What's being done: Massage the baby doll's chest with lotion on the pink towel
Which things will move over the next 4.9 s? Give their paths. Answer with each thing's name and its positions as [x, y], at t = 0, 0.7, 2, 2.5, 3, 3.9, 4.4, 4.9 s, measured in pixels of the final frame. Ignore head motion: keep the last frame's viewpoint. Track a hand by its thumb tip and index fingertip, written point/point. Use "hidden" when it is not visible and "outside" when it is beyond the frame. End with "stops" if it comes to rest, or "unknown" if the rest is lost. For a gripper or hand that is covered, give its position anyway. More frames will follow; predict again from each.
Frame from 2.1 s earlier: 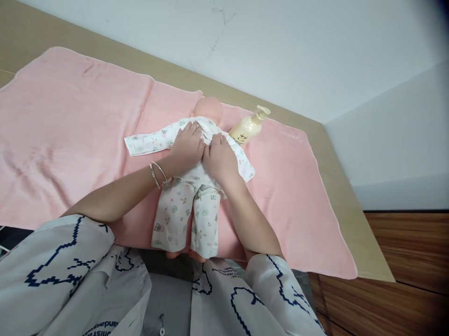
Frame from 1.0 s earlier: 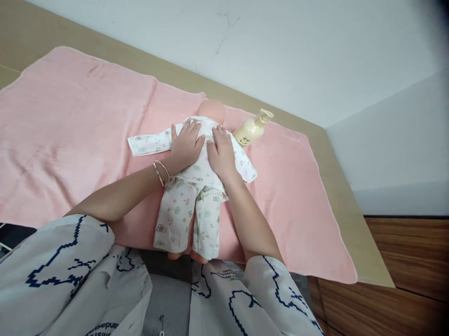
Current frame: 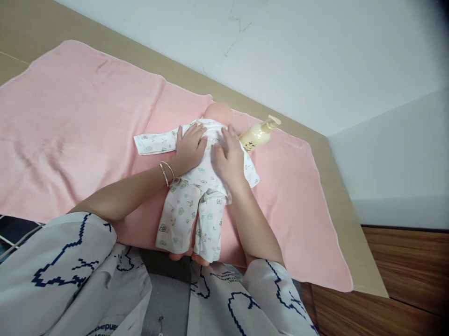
baby doll in white patterned pajamas: [203, 176] [207, 176] [219, 167] stops
left hand: [203, 136]/[209, 131] [201, 139]/[207, 134] [252, 99]/[261, 109] [230, 109]/[237, 108] [223, 96]/[238, 95] [236, 110]/[257, 110] [251, 110]/[261, 90] [266, 144]/[290, 107]
right hand: [217, 145]/[219, 127] [216, 142]/[212, 131] [266, 132]/[270, 115] [260, 128]/[265, 112] [263, 127]/[272, 113] [219, 170]/[257, 104] [196, 226]/[217, 156] [276, 207]/[229, 144]

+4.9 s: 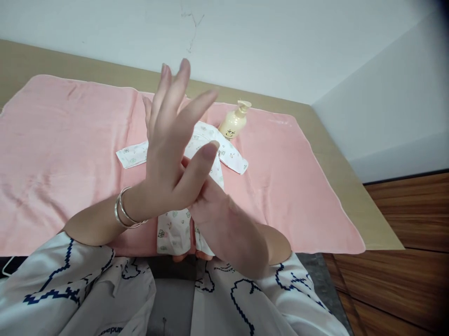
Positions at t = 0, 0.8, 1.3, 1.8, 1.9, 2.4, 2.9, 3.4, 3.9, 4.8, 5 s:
baby doll in white patterned pajamas: [200, 159] [188, 173] stops
left hand: [211, 138]/[220, 101] [186, 131]/[192, 130] [181, 135]/[188, 128] [181, 136]/[188, 128] [181, 135]/[188, 128] [181, 135]/[186, 127] [187, 133]/[188, 125] [188, 137]/[189, 129] [192, 144]/[193, 135] [191, 142]/[191, 132] [183, 136]/[187, 130]
right hand: [220, 195]/[171, 147] [193, 144]/[184, 130] [188, 146]/[185, 133] [192, 145]/[196, 130] [193, 142]/[190, 130] [199, 139]/[193, 131] [195, 145]/[200, 132] [196, 142]/[200, 130] [197, 138]/[201, 127] [197, 139]/[200, 128] [194, 147]/[198, 133]

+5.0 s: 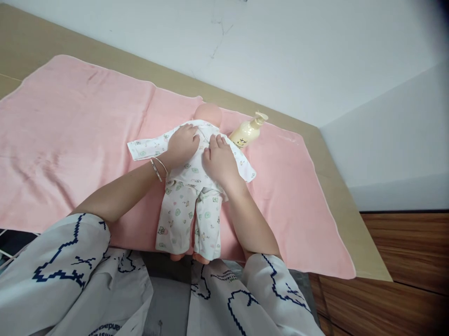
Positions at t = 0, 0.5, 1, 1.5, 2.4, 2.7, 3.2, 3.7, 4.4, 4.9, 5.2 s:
right hand: [207, 149]/[212, 135] [210, 146]/[213, 135] [209, 141]/[212, 130] [208, 146]/[210, 134] [210, 147]/[210, 139] [209, 144]/[212, 133] [208, 144]/[208, 133] [209, 148]/[205, 141] [209, 146]/[209, 135] stops

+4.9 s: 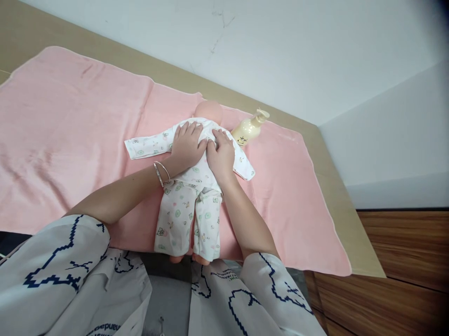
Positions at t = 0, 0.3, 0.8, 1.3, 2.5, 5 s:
left hand: [204, 140]/[204, 126] [204, 140]/[202, 127] [229, 96]/[244, 100] [239, 87]/[252, 97] unknown
right hand: [210, 141]/[211, 130] [211, 141]/[211, 131] [267, 124]/[276, 102] [254, 124]/[257, 105] [205, 135]/[203, 107] unknown

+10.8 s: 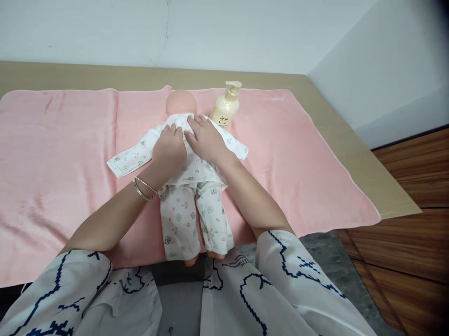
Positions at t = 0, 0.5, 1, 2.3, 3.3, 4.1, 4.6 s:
left hand: [184, 136]/[185, 131] [185, 138]/[185, 137] [178, 129]/[175, 130] [187, 148]/[186, 136] [178, 132]/[175, 121] [170, 129]/[174, 126] [169, 137]/[174, 128]
right hand: [186, 132]/[188, 118] [189, 129]/[190, 116] [185, 130]/[187, 118] [192, 127]/[185, 126] [185, 137]/[188, 132] [181, 130]/[178, 112] [179, 140]/[174, 128]

